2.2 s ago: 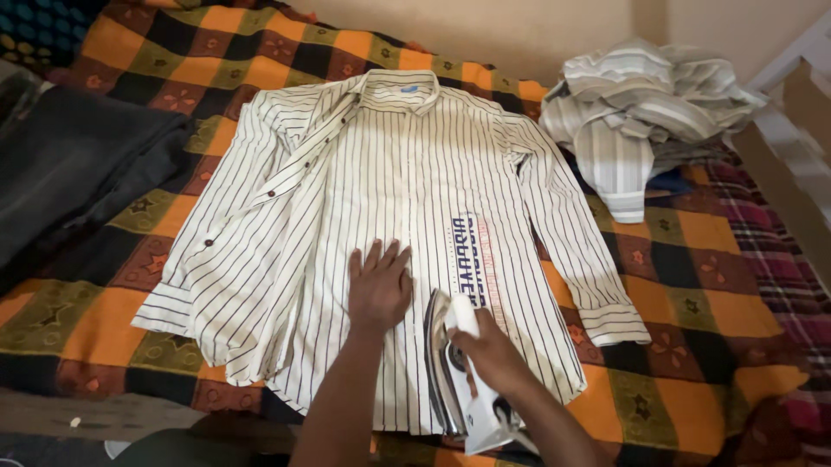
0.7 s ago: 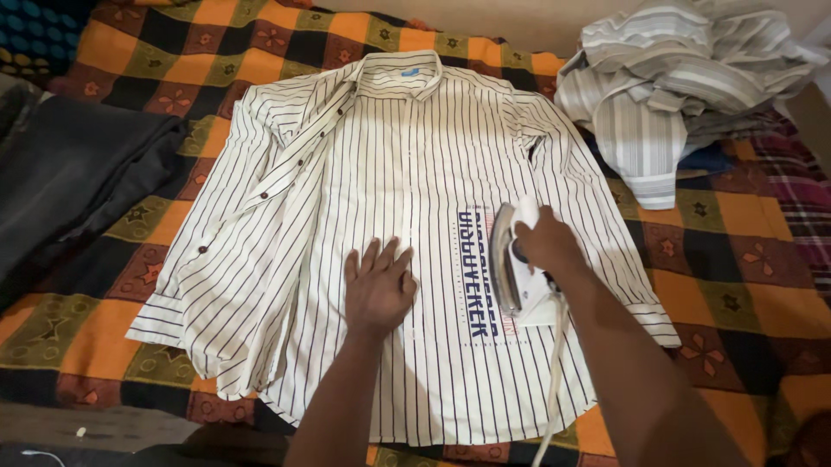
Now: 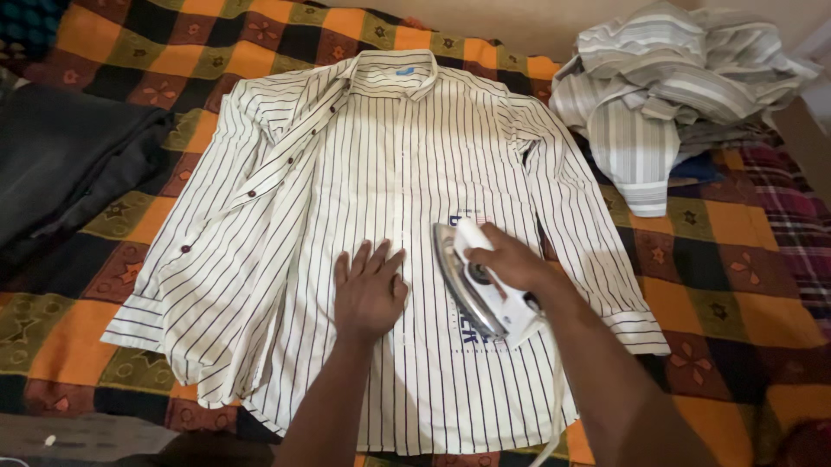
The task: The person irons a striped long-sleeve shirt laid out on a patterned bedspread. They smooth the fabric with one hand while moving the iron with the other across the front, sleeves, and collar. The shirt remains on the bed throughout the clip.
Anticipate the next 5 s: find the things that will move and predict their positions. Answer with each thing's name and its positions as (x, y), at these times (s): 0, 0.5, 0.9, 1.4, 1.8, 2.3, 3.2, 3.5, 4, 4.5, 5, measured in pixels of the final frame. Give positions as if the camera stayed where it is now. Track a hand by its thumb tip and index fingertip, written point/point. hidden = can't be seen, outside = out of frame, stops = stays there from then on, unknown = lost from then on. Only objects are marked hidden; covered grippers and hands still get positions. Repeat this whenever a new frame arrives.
white corded clothes iron: (483, 282) (484, 263) (486, 268) (480, 341) (477, 347) (468, 292) (462, 266) (467, 294) (508, 334) (565, 330) (568, 347)
right hand: (468, 252)/(475, 239) (482, 223)/(496, 215) (479, 227)/(491, 226) (469, 299)/(479, 295) (467, 309)/(481, 305) (460, 254)/(478, 247) (454, 225)/(471, 218) (459, 258)/(475, 252) (499, 295)/(516, 281) (557, 293)/(576, 292) (560, 304)/(575, 303)

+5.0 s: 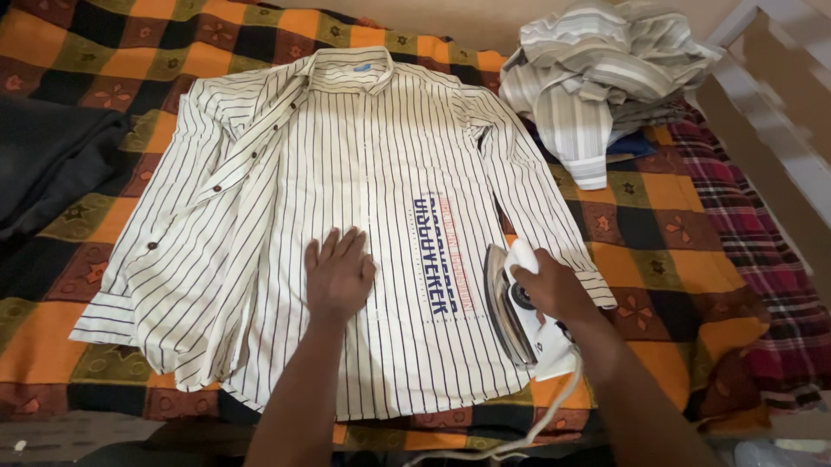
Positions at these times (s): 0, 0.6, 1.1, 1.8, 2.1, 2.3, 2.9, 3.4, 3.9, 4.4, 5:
white corded clothes iron: (525, 309) (512, 269) (507, 247) (500, 227) (511, 251) (518, 285) (527, 333) (498, 296) (482, 276) (470, 257) (457, 238)
right hand: (514, 271)/(528, 270) (503, 231)/(517, 234) (499, 212)/(511, 216) (493, 192)/(507, 192) (501, 215)/(512, 212) (507, 251)/(516, 250) (512, 298)/(517, 290) (483, 262)/(492, 258) (465, 242)/(476, 240) (458, 222)/(472, 220) (444, 199)/(453, 207)

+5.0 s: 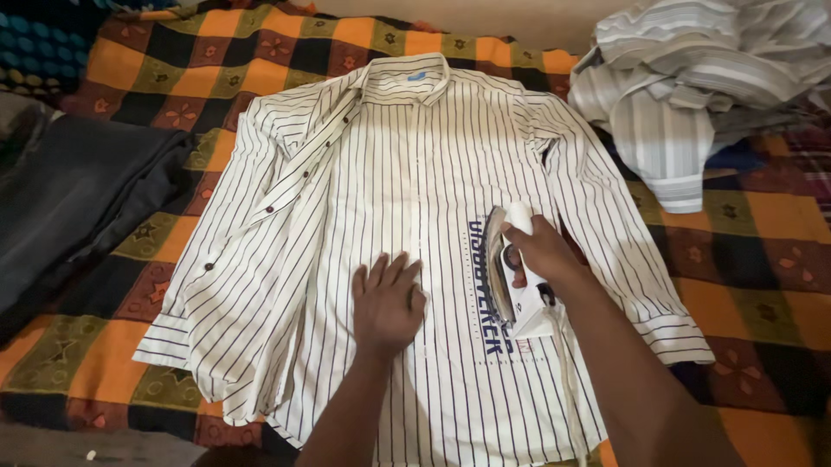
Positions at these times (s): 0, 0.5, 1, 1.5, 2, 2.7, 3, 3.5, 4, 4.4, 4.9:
white corded clothes iron: (518, 270) (494, 288) (470, 287) (451, 287) (436, 253) (416, 212) (406, 189) (399, 154) (417, 223) (440, 292) (451, 337)
left hand: (416, 287)/(416, 263) (415, 288)/(413, 262) (411, 288)/(405, 256) (409, 286)/(401, 256) (409, 283)/(398, 245) (406, 279)/(394, 237) (408, 277)/(396, 239) (406, 275)/(397, 239) (396, 276)/(388, 253) (443, 395)/(444, 388) outside
right hand: (506, 227)/(514, 234) (482, 245)/(488, 251) (470, 247)/(475, 253) (446, 248)/(456, 255) (432, 214)/(441, 224) (416, 176)/(426, 187) (410, 153)/(422, 165) (407, 118)/(420, 129) (418, 172)/(430, 184) (434, 225)/(443, 230) (438, 263)/(453, 266)

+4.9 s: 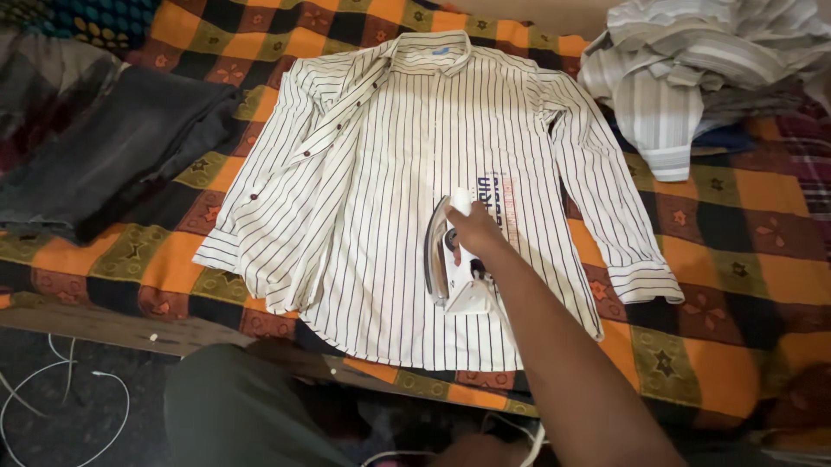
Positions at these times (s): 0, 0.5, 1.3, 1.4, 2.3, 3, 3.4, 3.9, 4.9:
white corded clothes iron: (454, 254) (459, 272) (470, 289) (470, 289) (452, 282) (478, 239) (502, 229) (499, 208) (492, 158)
left hand: (502, 460)/(510, 436) (502, 321)/(507, 328) (581, 291)/(593, 285) (500, 245)/(511, 225) (394, 237)/(397, 214) (428, 254)/(410, 208) (427, 250)/(416, 213) (439, 235)/(437, 199) (442, 151)/(435, 130)
right hand: (448, 208)/(461, 215) (449, 239)/(448, 246) (656, 275)/(644, 254) (638, 288)/(628, 273) (445, 274)/(452, 258) (484, 225)/(503, 213) (490, 216)/(494, 209) (498, 194)/(506, 189) (490, 151)/(495, 146)

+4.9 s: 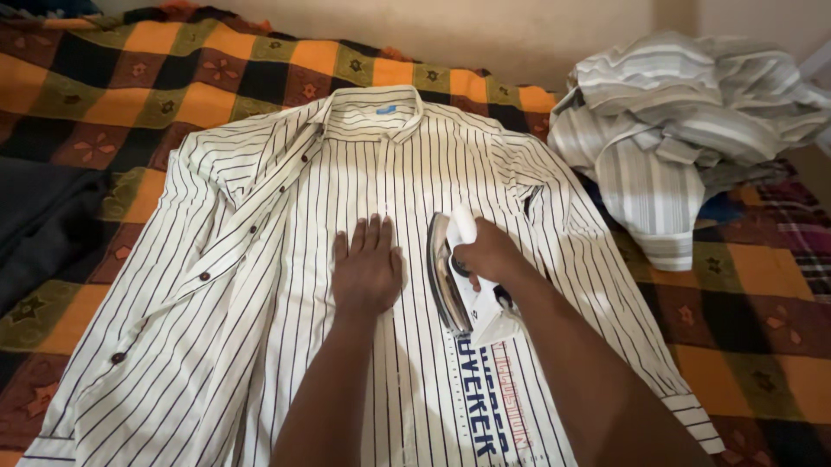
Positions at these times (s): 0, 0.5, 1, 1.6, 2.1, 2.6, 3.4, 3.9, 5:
white corded clothes iron: (467, 276) (455, 250) (442, 228) (430, 211) (457, 229) (504, 234) (544, 310) (528, 275) (506, 226)
right hand: (459, 251)/(463, 240) (451, 229)/(456, 220) (439, 210)/(443, 201) (422, 196)/(424, 192) (452, 206)/(460, 198) (498, 211)/(504, 200) (534, 288)/(530, 275) (521, 251)/(524, 240) (498, 204)/(503, 201)

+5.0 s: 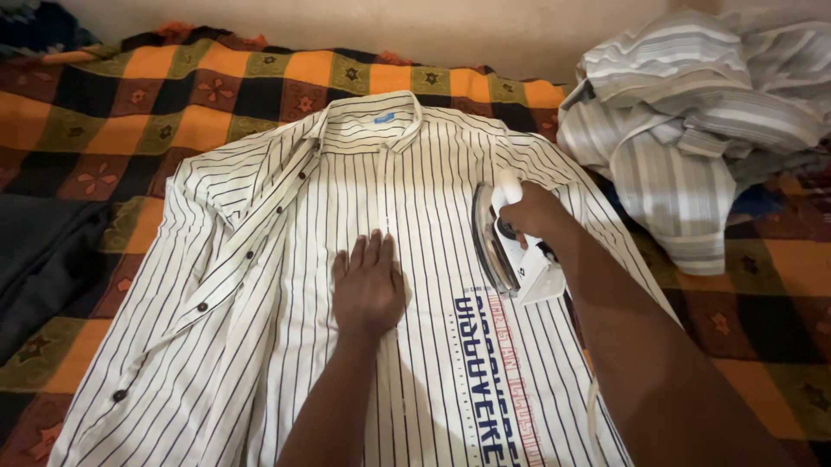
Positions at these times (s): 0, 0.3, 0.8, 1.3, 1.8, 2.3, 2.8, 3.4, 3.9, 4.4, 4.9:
white corded clothes iron: (512, 239) (504, 228) (511, 246) (546, 341) (569, 377) outside (748, 362) (690, 309) (646, 395) (691, 346) (681, 197)
left hand: (395, 265)/(386, 236) (393, 263)/(385, 235) (394, 264)/(384, 234) (417, 366)/(403, 318) outside outside outside outside (653, 334)/(615, 316) outside outside
right hand: (504, 213)/(509, 209) (498, 204)/(502, 199) (503, 221)/(505, 223) (538, 313)/(537, 300) (557, 356)/(555, 341) outside/(764, 408) (791, 316)/(793, 301) (685, 276)/(700, 246) (626, 358)/(615, 343) (690, 317)/(669, 315) (729, 225)/(706, 139)

